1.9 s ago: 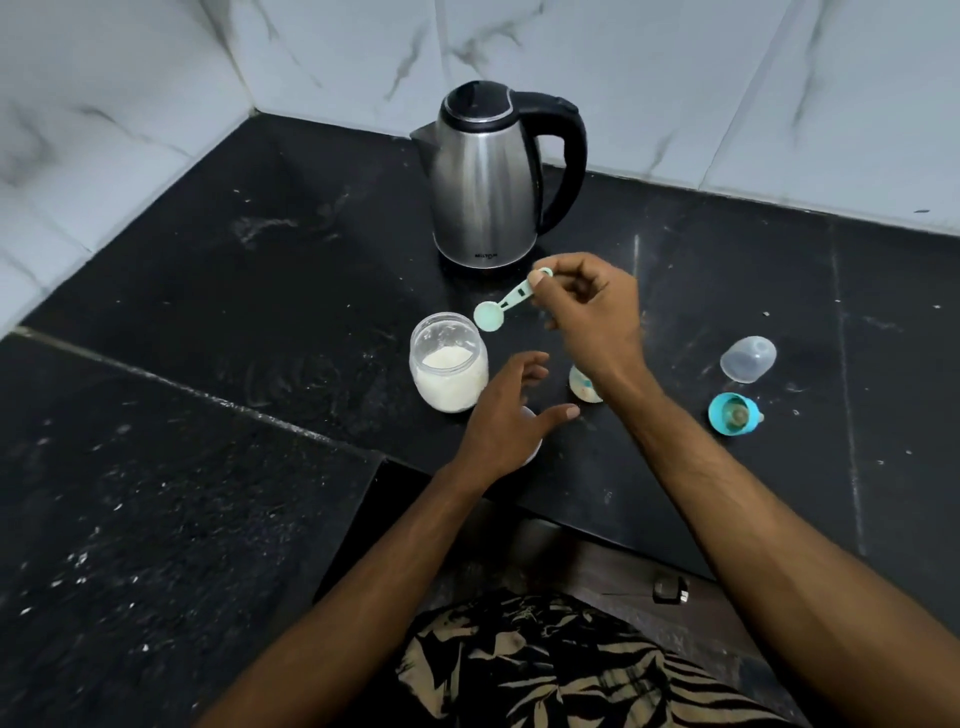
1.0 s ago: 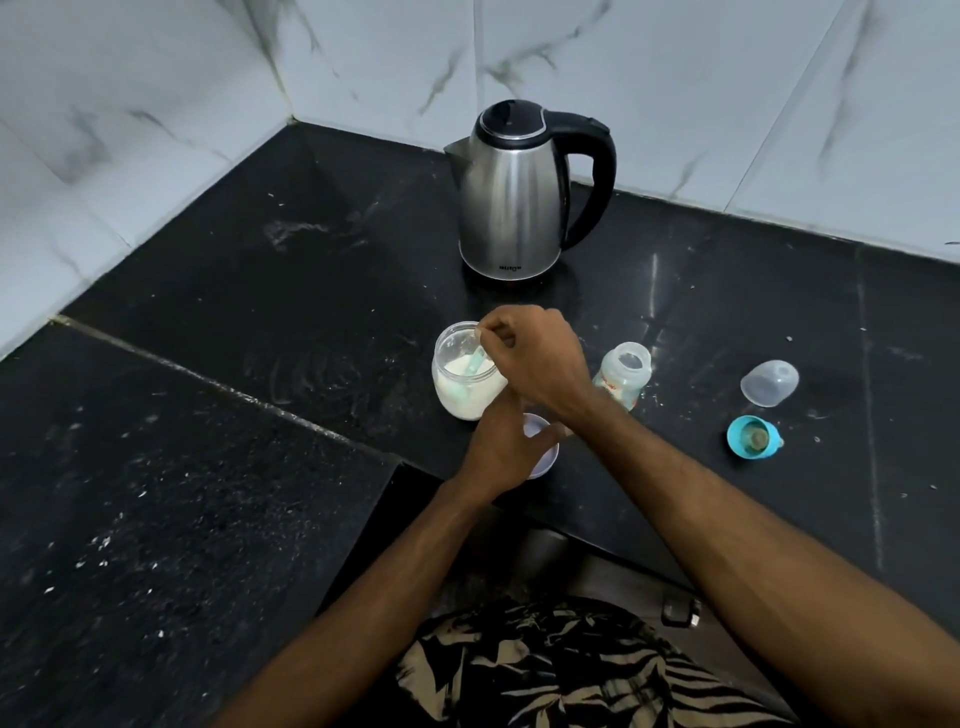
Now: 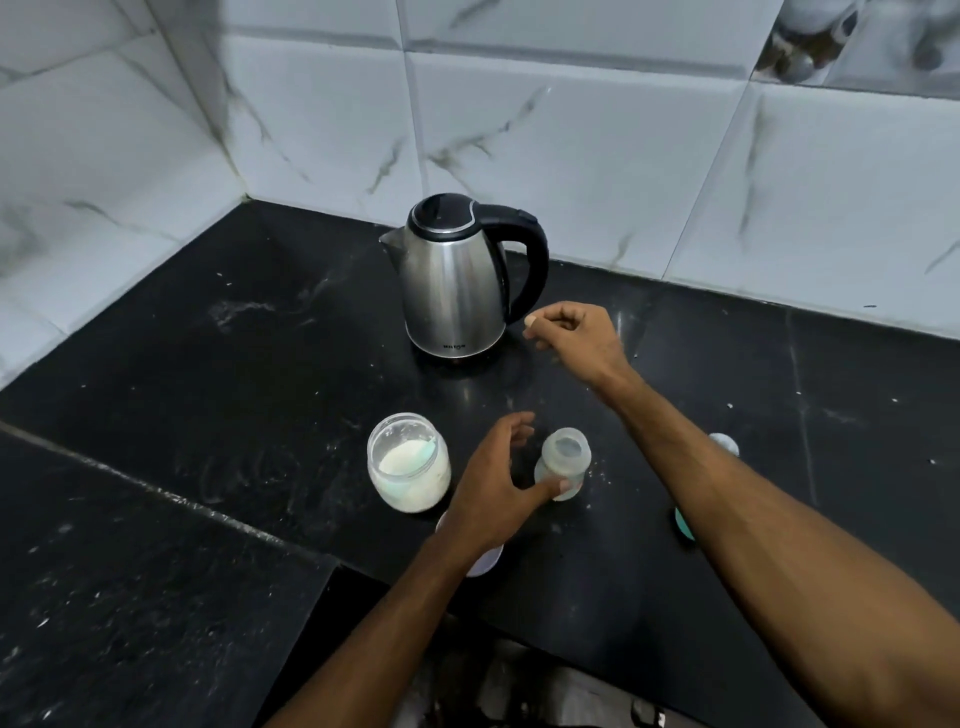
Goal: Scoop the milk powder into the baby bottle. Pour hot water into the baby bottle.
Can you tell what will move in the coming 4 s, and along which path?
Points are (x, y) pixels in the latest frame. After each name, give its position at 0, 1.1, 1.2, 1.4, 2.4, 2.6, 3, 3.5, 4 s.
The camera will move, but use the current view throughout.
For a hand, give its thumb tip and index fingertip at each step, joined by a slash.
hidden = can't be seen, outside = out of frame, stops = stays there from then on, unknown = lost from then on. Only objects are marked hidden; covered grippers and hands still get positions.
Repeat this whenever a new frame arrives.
steel electric kettle with black handle: (456, 282) (463, 284) (465, 284) (464, 285) (598, 303) (634, 312) (686, 355) (723, 399) (735, 408)
left hand: (568, 483)/(533, 416) (579, 467)/(532, 400) (579, 466)/(533, 400) (577, 464)/(532, 400) (587, 484)/(557, 426) (578, 481)/(571, 435) stops
right hand: (532, 322)/(527, 327) (490, 219)/(523, 253) (492, 218)/(516, 262) (493, 222)/(517, 261) (680, 208)/(709, 272) (731, 210)/(760, 279) (758, 243)/(828, 297) (727, 307)/(802, 326) (689, 325)/(790, 327)

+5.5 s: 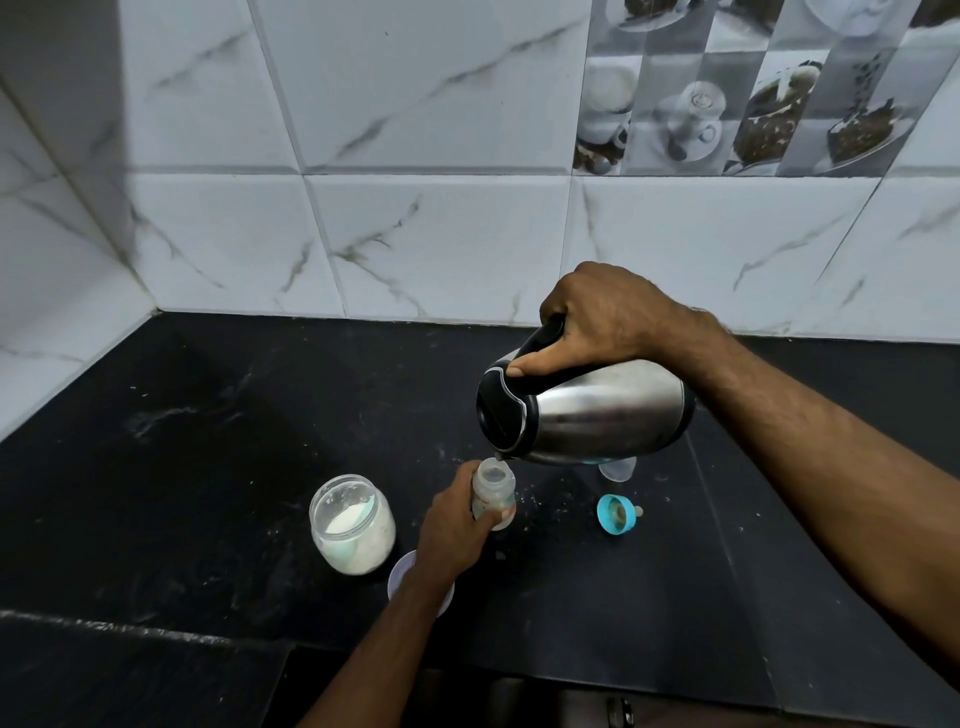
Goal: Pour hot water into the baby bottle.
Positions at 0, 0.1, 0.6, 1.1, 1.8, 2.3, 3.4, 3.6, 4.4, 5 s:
steel electric kettle with black handle: (588, 402) (587, 402) (584, 400) (581, 398) (575, 394) (572, 394) (569, 388) (570, 387) (577, 381) (578, 378)
right hand: (509, 368)/(589, 337) (506, 368)/(586, 337) (498, 373)/(576, 333) (493, 373)/(569, 334) (485, 372)/(549, 335) (479, 371)/(544, 334) (476, 368)/(547, 326) (476, 367)/(550, 325) (482, 363)/(556, 320) (483, 356)/(555, 316)

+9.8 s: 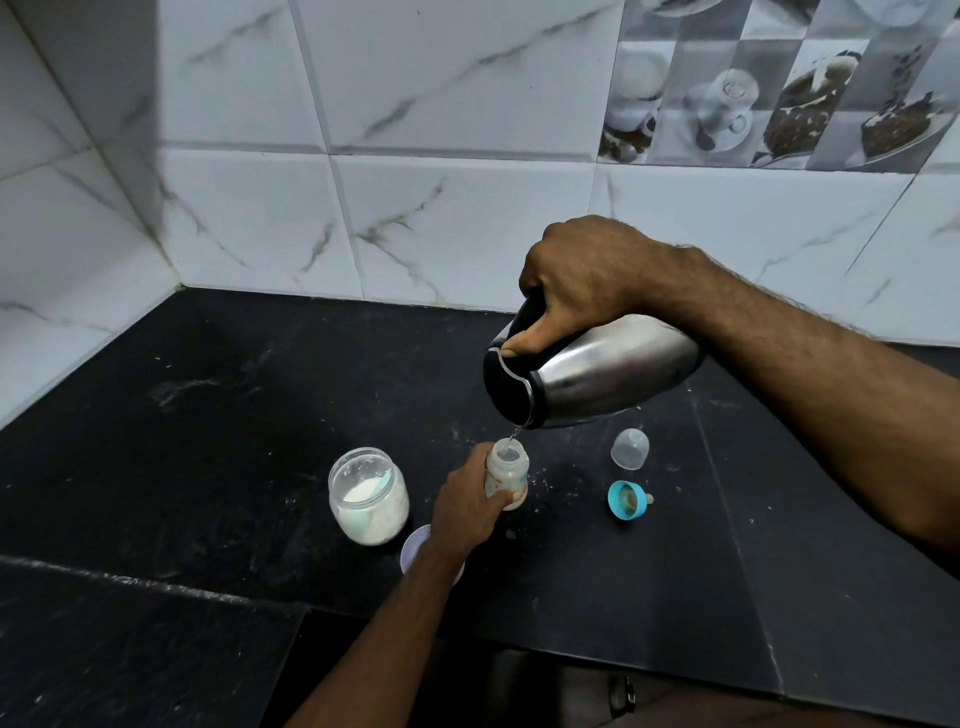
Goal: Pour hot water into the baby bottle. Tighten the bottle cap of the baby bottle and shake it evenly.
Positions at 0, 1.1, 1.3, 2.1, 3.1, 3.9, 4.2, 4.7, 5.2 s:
steel electric kettle with black handle: (593, 363) (595, 365) (595, 365) (606, 364) (476, 361) (461, 371) stops
right hand: (500, 345)/(571, 301) (501, 344)/(572, 299) (501, 344)/(572, 302) (554, 291)/(632, 284) (524, 280)/(556, 323) (501, 293)/(524, 335) (545, 287)/(531, 324) (602, 420)/(599, 427) (636, 534)/(608, 485)

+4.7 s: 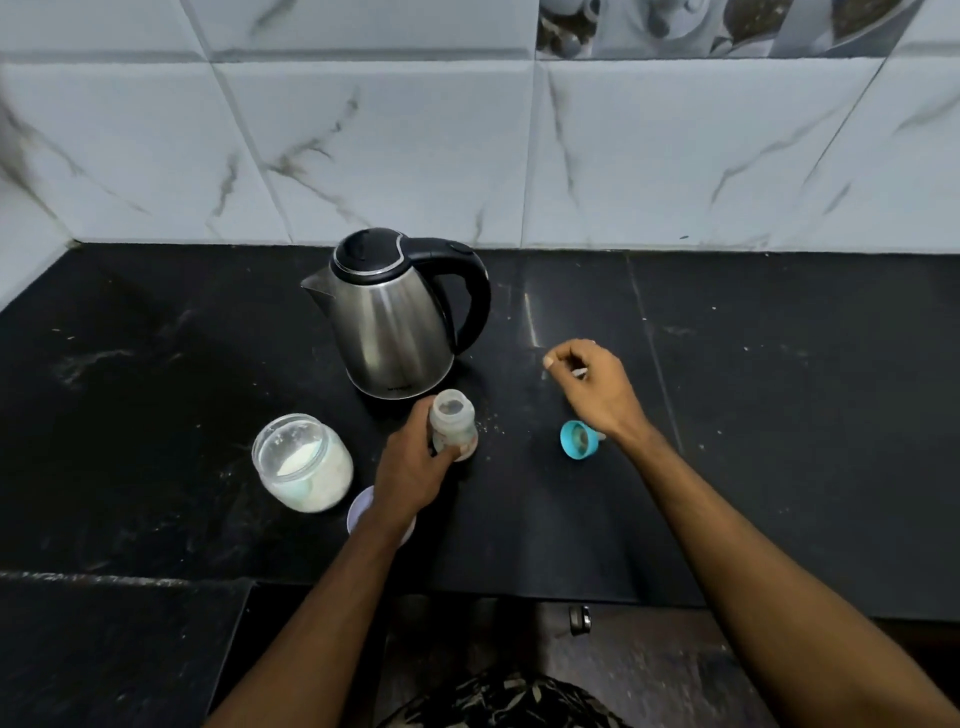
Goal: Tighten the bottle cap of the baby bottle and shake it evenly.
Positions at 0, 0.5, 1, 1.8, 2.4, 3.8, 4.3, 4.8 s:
teal bottle ring with nipple: (579, 438) (579, 441) (542, 420) (448, 400) stops
right hand: (550, 362)/(547, 369) (588, 473)/(560, 427) (541, 445)/(536, 392) (453, 418)/(433, 386) (459, 425)/(438, 385) (446, 433)/(460, 388) (452, 432)/(443, 374) (453, 427)/(437, 381)

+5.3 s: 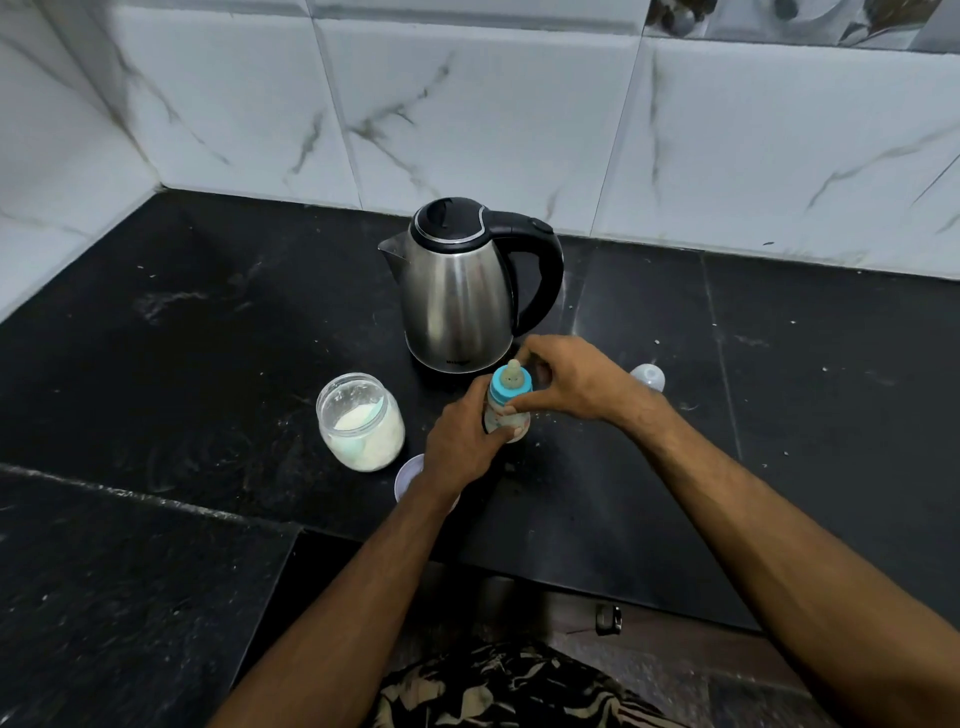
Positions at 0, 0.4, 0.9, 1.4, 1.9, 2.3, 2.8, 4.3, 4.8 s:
clear plastic dome cap: (646, 378) (646, 378) (646, 378) (646, 378) (646, 378) (646, 378) (646, 378) (520, 357) (509, 378)
right hand: (507, 406)/(513, 368) (507, 408)/(518, 369) (508, 411)/(503, 361) (507, 408)/(503, 371) (495, 401)/(511, 371) (488, 399)/(513, 372) (491, 394)/(510, 362) (507, 376)/(516, 332) (497, 408)/(504, 349)

